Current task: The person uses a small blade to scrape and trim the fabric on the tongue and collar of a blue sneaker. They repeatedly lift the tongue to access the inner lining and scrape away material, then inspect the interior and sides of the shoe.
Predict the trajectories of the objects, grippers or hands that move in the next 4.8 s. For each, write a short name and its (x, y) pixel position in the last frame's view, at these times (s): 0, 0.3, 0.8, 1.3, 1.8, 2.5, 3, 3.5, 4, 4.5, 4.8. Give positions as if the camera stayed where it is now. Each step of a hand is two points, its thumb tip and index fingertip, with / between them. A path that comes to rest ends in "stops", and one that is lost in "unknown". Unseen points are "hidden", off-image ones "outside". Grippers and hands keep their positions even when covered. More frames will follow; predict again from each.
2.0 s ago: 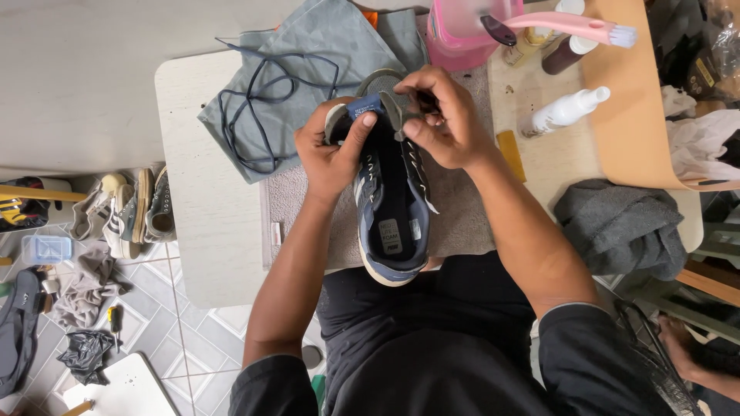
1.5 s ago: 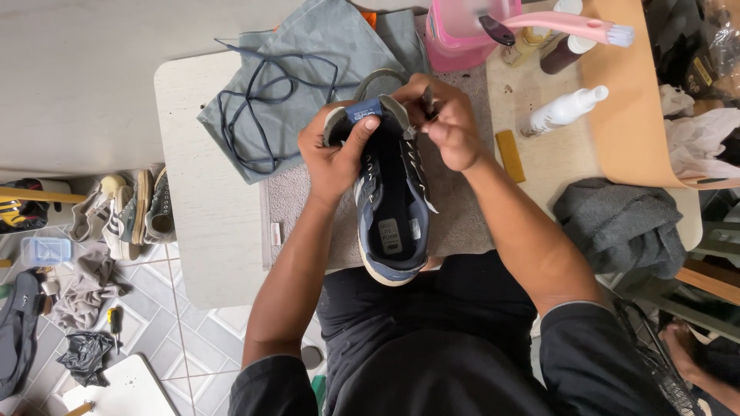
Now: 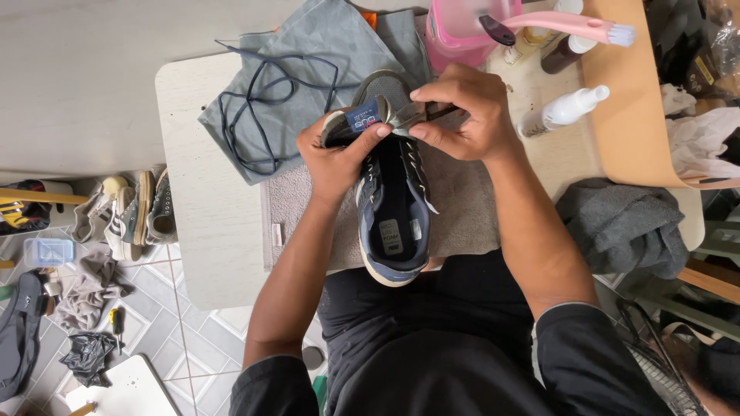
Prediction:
small black thread snips: (430, 113) (422, 112) (420, 113) (433, 107) (434, 113) (429, 116) (440, 104) (453, 74) (432, 80) stops
left hand: (386, 125)/(371, 123) (385, 124)/(370, 117) (383, 124)/(368, 120) (386, 123)/(371, 121) (385, 122)/(368, 121) (384, 123)/(369, 122) (385, 124)/(368, 122) (354, 111)/(347, 102) (343, 98)/(332, 111) (346, 108)/(339, 123) (334, 103)/(341, 93)
right hand: (411, 127)/(415, 96) (406, 126)/(412, 96) (403, 126)/(414, 100) (411, 117)/(421, 97) (416, 127)/(424, 100) (411, 126)/(420, 107) (399, 146)/(404, 104) (429, 68)/(446, 98) (398, 104)/(441, 109) (396, 92)/(432, 107) (397, 95)/(442, 108)

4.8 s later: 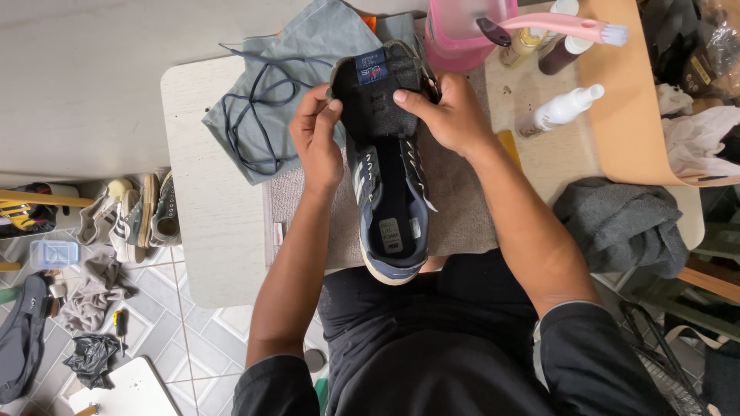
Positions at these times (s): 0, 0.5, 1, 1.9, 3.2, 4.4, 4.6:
small black thread snips: (430, 82) (453, 65) (441, 92) (453, 94) (449, 107) (449, 94) (449, 88)
left hand: (335, 103)/(342, 93) (378, 121)/(362, 102) (389, 131)/(368, 93) (398, 143)/(391, 103) (368, 134)/(387, 125) (337, 116)/(373, 125) (327, 102)/(366, 115)
right hand: (396, 95)/(441, 108) (405, 83)/(423, 53) (410, 105)/(410, 103) (432, 109)/(429, 112) (408, 120)/(414, 117) (410, 95)/(413, 110) (413, 89)/(410, 99)

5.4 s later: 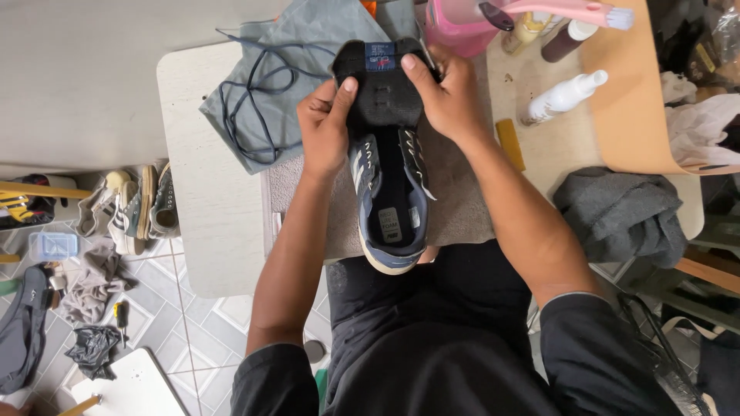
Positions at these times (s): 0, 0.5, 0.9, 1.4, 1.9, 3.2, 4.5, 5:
small black thread snips: (434, 65) (430, 78) (428, 74) (423, 81) (435, 64) (431, 86) (429, 85) (416, 100)
left hand: (350, 83)/(337, 115) (340, 79)/(334, 113) (378, 100)/(360, 104) (376, 98)/(376, 95) (373, 96)/(373, 89) (361, 96)/(365, 108) (393, 122)/(387, 91) (389, 117)/(384, 113)
right hand: (407, 61)/(416, 82) (390, 94)/(391, 84) (394, 81)/(402, 93) (392, 118)/(419, 110) (414, 74)/(423, 72) (389, 85)/(391, 87) (396, 86)/(383, 82) (399, 108)/(390, 78)

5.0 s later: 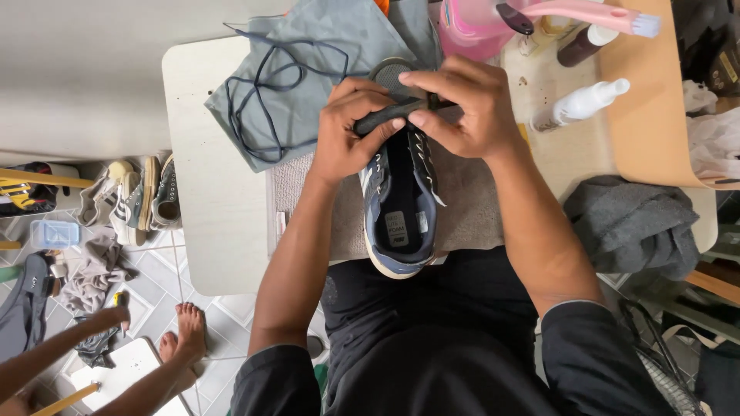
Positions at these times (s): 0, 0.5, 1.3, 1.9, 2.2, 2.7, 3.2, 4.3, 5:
small black thread snips: (431, 103) (428, 107) (425, 112) (436, 99) (432, 110) (432, 112) (471, 64) (497, 58) (503, 59)
left hand: (402, 119)/(396, 114) (404, 122)/(394, 125) (407, 125)/(392, 130) (407, 125)/(394, 126) (407, 125)/(394, 125) (408, 127)/(395, 125) (406, 123)/(395, 123) (384, 106)/(307, 42) (344, 89)/(351, 89)
right hand: (413, 110)/(405, 79) (416, 114)/(412, 95) (412, 115)/(409, 105) (417, 99)/(411, 92) (419, 118)/(412, 99) (417, 116)/(411, 102) (447, 94)/(439, 55) (438, 72)/(478, 80) (441, 75)/(482, 81)

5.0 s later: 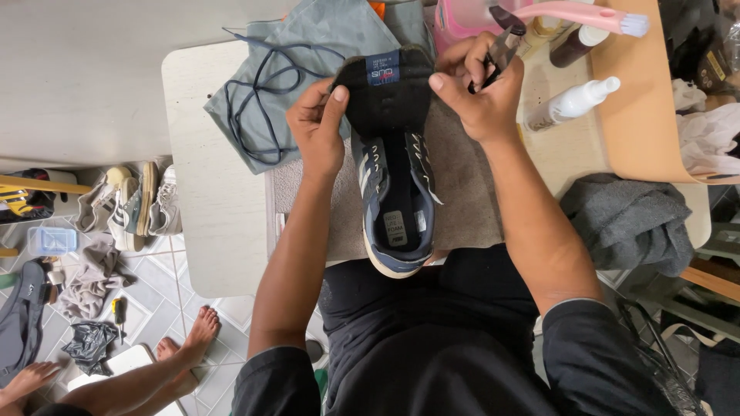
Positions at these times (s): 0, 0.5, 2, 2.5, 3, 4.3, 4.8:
small black thread snips: (496, 60) (502, 49) (498, 48) (465, 102) (431, 121) (434, 107) (432, 109)
left hand: (342, 91)/(348, 91) (322, 87)/(322, 119) (351, 104)/(354, 87) (346, 97)/(351, 94) (393, 119)/(395, 108) (387, 116)/(398, 114) (388, 118)/(398, 113)
right hand: (436, 76)/(476, 82) (444, 58)/(479, 73) (443, 58)/(474, 77) (459, 121)/(439, 65) (398, 116)/(401, 101) (413, 120)/(410, 103) (410, 121)/(410, 106)

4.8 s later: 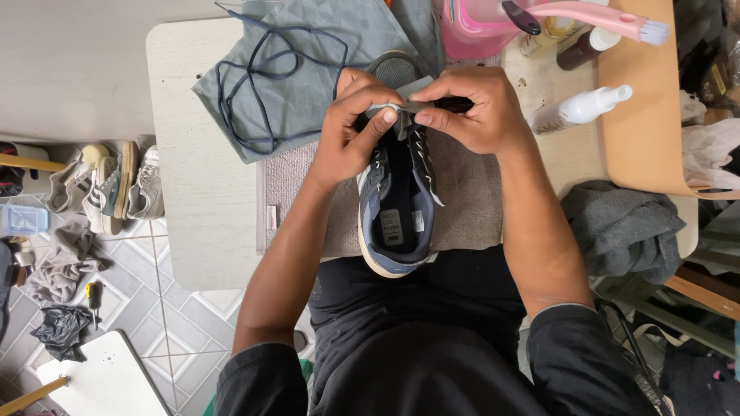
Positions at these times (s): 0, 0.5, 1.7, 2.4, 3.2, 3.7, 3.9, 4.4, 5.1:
blue sneaker: (395, 166) (395, 167) (396, 167) (393, 166) (392, 170) (395, 180) (399, 181) stops
small black thread snips: (438, 105) (437, 105) (434, 111) (479, 76) (496, 105) (707, 150) hidden hidden hidden
left hand: (393, 112)/(404, 107) (393, 112)/(404, 106) (401, 118)/(404, 122) (330, 68)/(323, 46) (351, 110)/(364, 72) (365, 133)/(345, 66) (338, 114)/(286, 51) (408, 189)/(357, 109) (341, 186)/(326, 119)
right hand: (415, 117)/(415, 100) (414, 113)/(418, 102) (413, 120)/(414, 110) (446, 89)/(467, 73) (470, 105)/(486, 99) (695, 154)/(718, 135) (691, 183)/(716, 159) (454, 246)/(462, 224) (465, 187)/(479, 158)

